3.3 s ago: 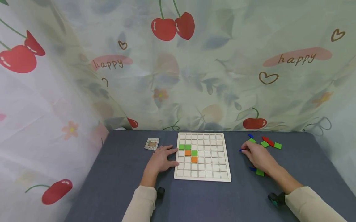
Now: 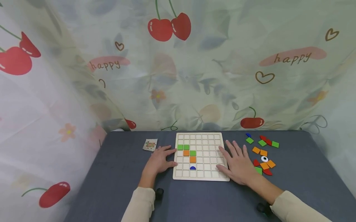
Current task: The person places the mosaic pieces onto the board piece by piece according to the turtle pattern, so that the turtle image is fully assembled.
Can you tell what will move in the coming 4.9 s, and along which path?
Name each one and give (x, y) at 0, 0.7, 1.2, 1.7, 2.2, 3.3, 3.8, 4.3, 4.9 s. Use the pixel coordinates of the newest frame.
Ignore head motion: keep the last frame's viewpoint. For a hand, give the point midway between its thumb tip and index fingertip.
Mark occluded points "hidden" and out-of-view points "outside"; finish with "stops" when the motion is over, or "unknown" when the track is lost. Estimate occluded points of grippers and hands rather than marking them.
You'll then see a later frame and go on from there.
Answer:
red quarter-circle tile: (256, 163) (256, 163) (256, 163) (255, 160) (248, 153) (215, 153) (197, 156) (187, 157) (186, 158)
right hand: (217, 155) (243, 152) (251, 159) (251, 160) (242, 154) (211, 153) (195, 156) (185, 157) (185, 158)

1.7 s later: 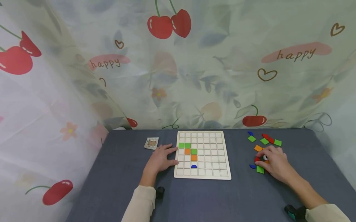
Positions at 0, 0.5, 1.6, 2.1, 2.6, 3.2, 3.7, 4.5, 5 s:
red quarter-circle tile: (257, 159) (250, 152) (216, 151) (198, 154) (188, 155) stops
right hand: (253, 159) (244, 153) (212, 151) (196, 154) (186, 156) (187, 156) (186, 157) (194, 151) (219, 152)

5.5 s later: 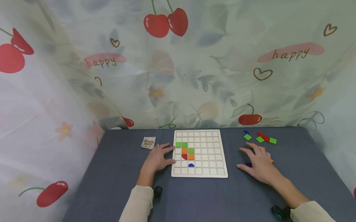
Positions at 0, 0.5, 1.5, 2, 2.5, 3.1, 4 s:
blue semicircle tile: (249, 165) (249, 163) (242, 156) (228, 154) (207, 161) (205, 165) (206, 165)
right hand: (236, 155) (245, 162) (237, 156) (224, 154) (205, 160) (204, 163) (208, 154)

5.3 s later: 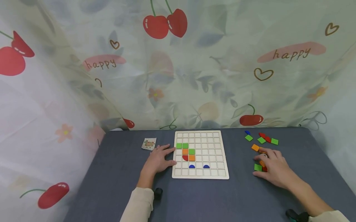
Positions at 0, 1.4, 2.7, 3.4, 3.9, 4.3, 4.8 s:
green square tile: (258, 168) (222, 154) (199, 157) stops
right hand: (250, 164) (219, 154) (196, 156) (197, 150) (208, 152) (224, 147) (241, 146)

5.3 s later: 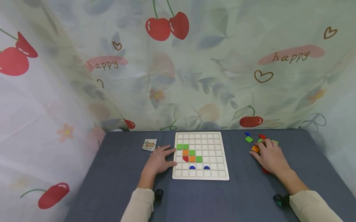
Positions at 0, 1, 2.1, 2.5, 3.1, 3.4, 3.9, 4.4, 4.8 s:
orange square tile: (255, 149) (253, 150) (209, 147) (201, 151) (199, 152) stops
right hand: (251, 148) (249, 149) (207, 147) (198, 150) (196, 151) (196, 151) (199, 147) (209, 143) (223, 143)

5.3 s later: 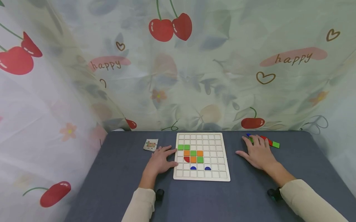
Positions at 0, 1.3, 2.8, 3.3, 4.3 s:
green square tile: (251, 140) (248, 142) (203, 146) (199, 146) (200, 147)
right hand: (238, 143) (247, 143) (202, 146) (199, 145) (205, 144)

